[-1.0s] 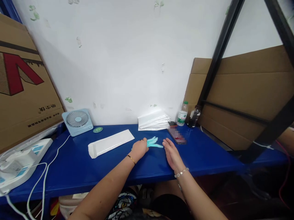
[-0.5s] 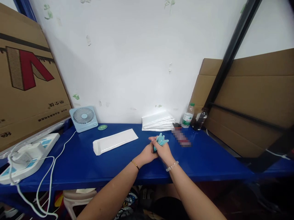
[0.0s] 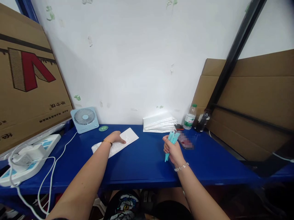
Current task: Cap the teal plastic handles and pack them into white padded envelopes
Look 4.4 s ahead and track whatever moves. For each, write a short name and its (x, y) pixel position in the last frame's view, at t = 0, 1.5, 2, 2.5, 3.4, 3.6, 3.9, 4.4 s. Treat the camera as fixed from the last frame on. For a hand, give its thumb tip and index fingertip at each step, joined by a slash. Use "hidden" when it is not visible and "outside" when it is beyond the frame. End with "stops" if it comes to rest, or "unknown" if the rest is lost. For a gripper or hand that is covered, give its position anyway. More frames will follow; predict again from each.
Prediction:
bunch of teal plastic handles: (171, 142) (175, 132) hidden hidden hidden hidden hidden hidden
white padded envelope: (117, 143) (152, 140) (145, 134) (142, 140) (128, 129) (128, 130) (127, 130) (140, 125)
left hand: (125, 141)/(121, 135) (157, 145)/(159, 132) (149, 131)/(149, 122) (144, 127)/(146, 125) (119, 128)/(117, 126) (117, 129)/(114, 127) (126, 133)/(122, 123) (139, 124)/(143, 122)
right hand: (164, 137)/(165, 140) (164, 129)/(161, 127) (150, 118)/(147, 110) (148, 125)/(146, 121) (149, 132)/(148, 131) (153, 131)/(152, 130) (149, 137)/(148, 136) (157, 126)/(153, 124)

